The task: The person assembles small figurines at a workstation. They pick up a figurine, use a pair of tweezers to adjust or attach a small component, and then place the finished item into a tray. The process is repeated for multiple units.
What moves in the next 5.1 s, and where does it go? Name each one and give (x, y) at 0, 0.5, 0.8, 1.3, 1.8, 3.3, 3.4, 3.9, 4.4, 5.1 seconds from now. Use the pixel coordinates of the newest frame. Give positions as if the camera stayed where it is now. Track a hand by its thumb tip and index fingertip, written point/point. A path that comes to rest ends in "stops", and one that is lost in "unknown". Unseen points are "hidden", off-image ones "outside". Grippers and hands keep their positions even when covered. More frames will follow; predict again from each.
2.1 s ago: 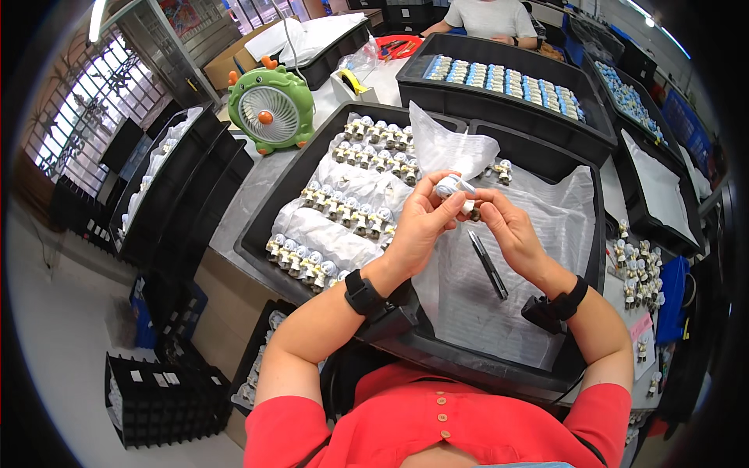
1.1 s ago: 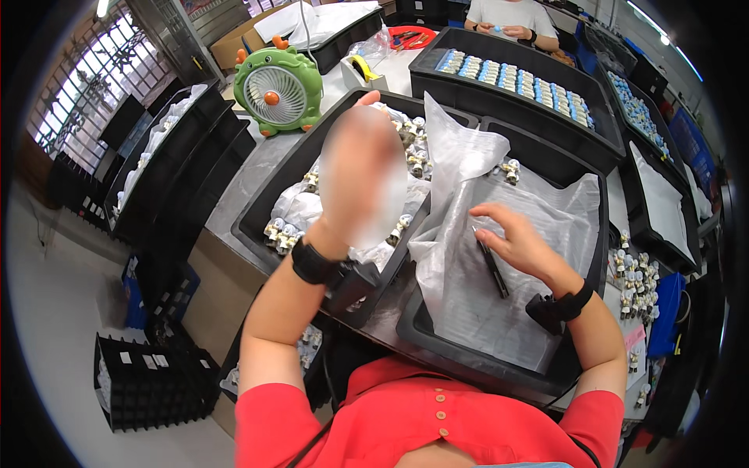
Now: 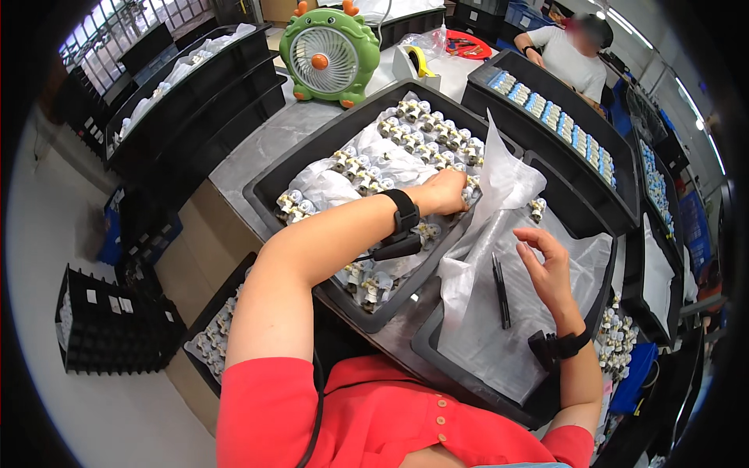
small white-haired figurine: (536, 209) (536, 209) (536, 209) (536, 209) (540, 204) (526, 243) (526, 243) (521, 246) (523, 246) (514, 220)
left hand: (465, 207)/(462, 185) (459, 208)/(460, 185) (485, 169)/(482, 156) (527, 316)/(532, 303) (540, 284)/(542, 277) (516, 243)/(524, 211) (517, 243)/(525, 213) (512, 231)/(518, 212) (513, 234)/(519, 209) (508, 210)/(513, 185)
right hand: (521, 245)/(519, 232) (524, 243)/(522, 232) (527, 239)/(524, 230) (539, 225)/(543, 212) (528, 215)/(539, 197) (500, 264)/(546, 213) (500, 265)/(546, 214) (497, 265)/(540, 217) (500, 264)/(540, 217) (508, 254)/(510, 242)

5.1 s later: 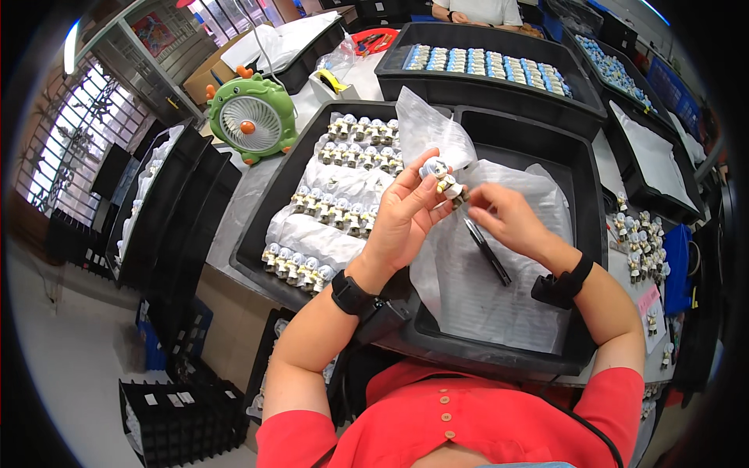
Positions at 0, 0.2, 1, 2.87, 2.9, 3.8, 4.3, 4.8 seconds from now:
small white-haired figurine: (444, 181) (443, 183) (450, 189) (455, 211) (456, 211) (456, 211) (458, 221) (459, 228)
black tweezers: (487, 250) (491, 256) (506, 210) (476, 228) stops
left hand: (431, 176)/(435, 150) (429, 178)/(437, 152) (420, 170)/(442, 157) (435, 187)/(460, 184) (435, 187)/(461, 184) (436, 186)/(459, 183) (442, 185)/(460, 179) (450, 193)/(456, 177)
right hand: (472, 214)/(471, 201) (477, 241)/(473, 227) (493, 175)/(479, 180) (456, 234)/(464, 228) (457, 234)/(464, 229) (458, 234)/(466, 215) (454, 245)/(459, 203) (457, 248)/(450, 204)

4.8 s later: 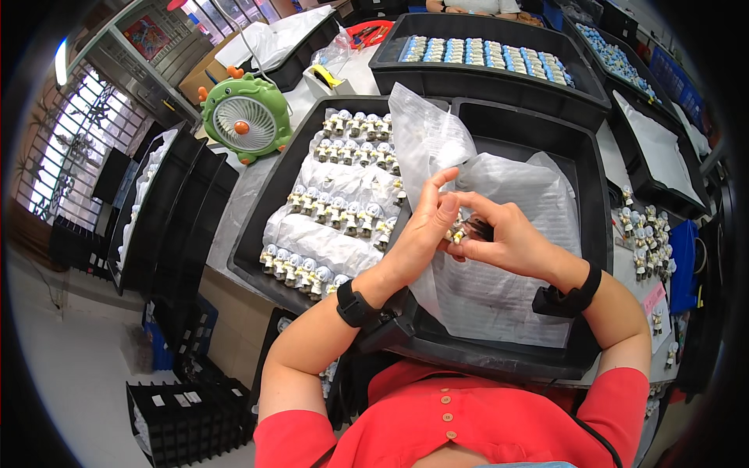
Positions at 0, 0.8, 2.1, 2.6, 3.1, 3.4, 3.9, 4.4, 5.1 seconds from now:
small white-haired figurine: (458, 228) (449, 206) (454, 201) (457, 201) (458, 200) (458, 202) (456, 201) (459, 198) (470, 186)
black tweezers: (480, 229) (479, 216) (489, 245) stops
left hand: (448, 192)/(455, 174) (440, 186)/(453, 183) (436, 184)/(460, 170) (449, 191)/(462, 171) (454, 193)/(457, 165) (444, 189)/(458, 165) (446, 188)/(458, 165) (459, 207)/(460, 172) (449, 193)/(451, 159)
right hand: (455, 249)/(448, 203) (463, 226)/(464, 208) (473, 199)/(465, 174) (471, 202)/(463, 177) (471, 201)/(465, 175) (470, 203)/(466, 176) (463, 215)/(462, 177) (456, 225)/(462, 184) (469, 209)/(470, 162)

